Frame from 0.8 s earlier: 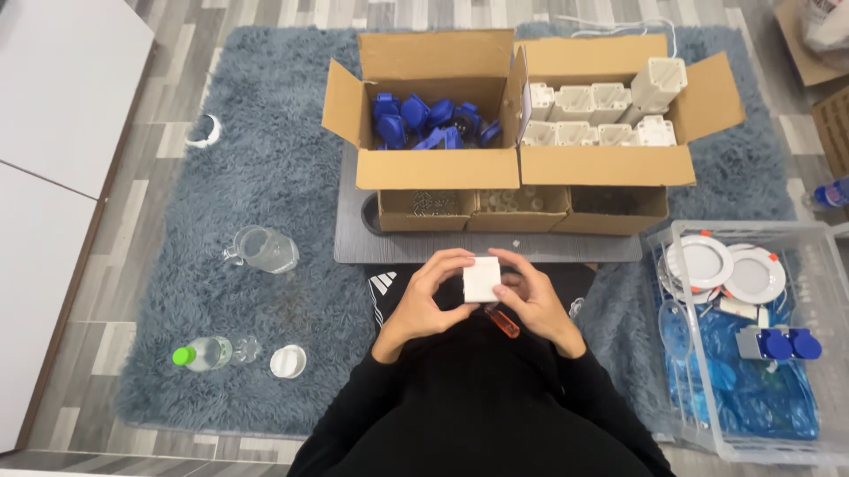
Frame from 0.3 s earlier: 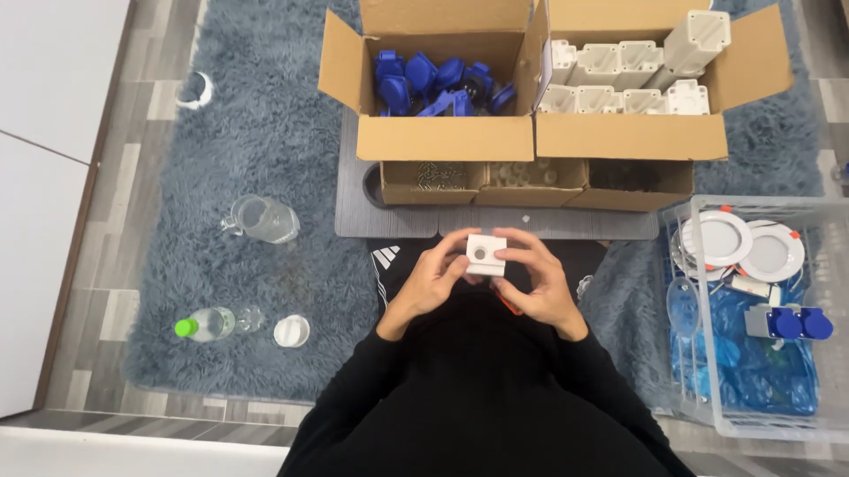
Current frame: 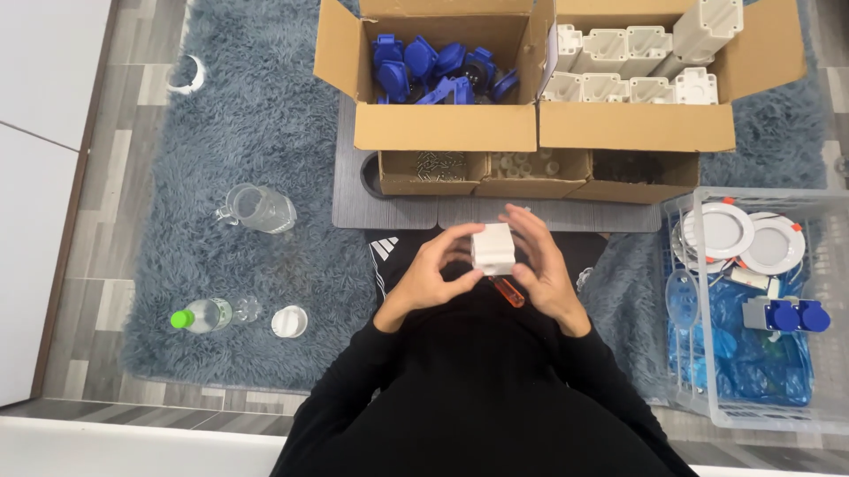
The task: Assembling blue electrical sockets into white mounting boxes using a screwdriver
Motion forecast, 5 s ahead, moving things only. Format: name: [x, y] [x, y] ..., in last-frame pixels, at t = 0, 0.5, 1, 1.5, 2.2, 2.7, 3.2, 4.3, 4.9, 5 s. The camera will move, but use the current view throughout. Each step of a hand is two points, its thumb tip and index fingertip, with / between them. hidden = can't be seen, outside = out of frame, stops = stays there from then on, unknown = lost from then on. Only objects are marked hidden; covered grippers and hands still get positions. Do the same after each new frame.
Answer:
white mounting box: [492, 249] [490, 244] [490, 244] [491, 238] [488, 237] [483, 239] [504, 208] [642, 57] hidden hidden
left hand: [483, 277]/[482, 228] [478, 259]/[479, 218] [492, 280]/[490, 235] [488, 268]/[483, 223] [491, 277]/[486, 230] [489, 266]/[483, 220] [494, 256]/[484, 216] [484, 249]/[482, 228] [486, 249]/[484, 233] [458, 227]/[455, 213]
right hand: [509, 270]/[508, 217] [497, 268]/[500, 233] [511, 256]/[507, 217] [499, 268]/[510, 215] [510, 256]/[506, 215] [493, 271]/[499, 228] [530, 244]/[546, 195] [693, 81]/[721, 54] unknown

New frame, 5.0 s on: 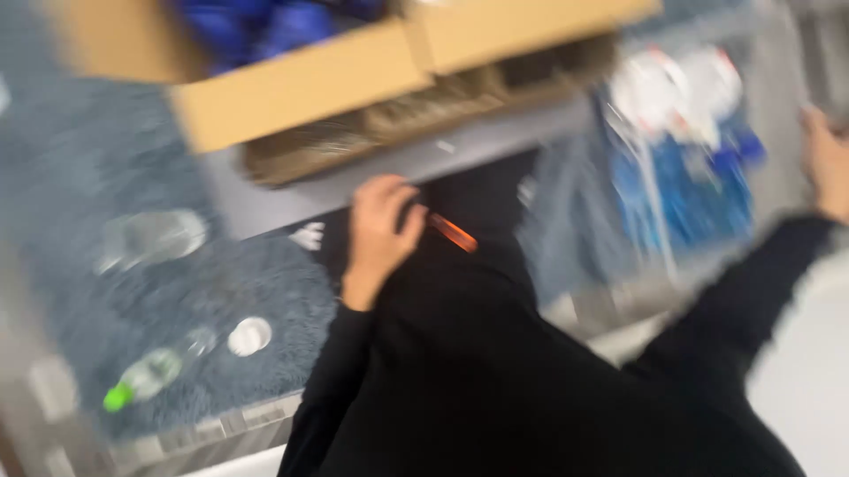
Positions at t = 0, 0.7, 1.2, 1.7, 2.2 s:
blue socket in white box: [723, 156] [703, 93] [766, 205] [463, 216] [447, 207]
left hand: [419, 206]/[413, 191] [379, 213]/[371, 201] [445, 218]/[439, 202] [446, 235]/[448, 203] [437, 216]/[441, 198]
right hand: [807, 106]/[811, 117] [672, 102]/[726, 60] [750, 192]/[780, 196] [458, 244]/[472, 207] [439, 230]/[450, 198]

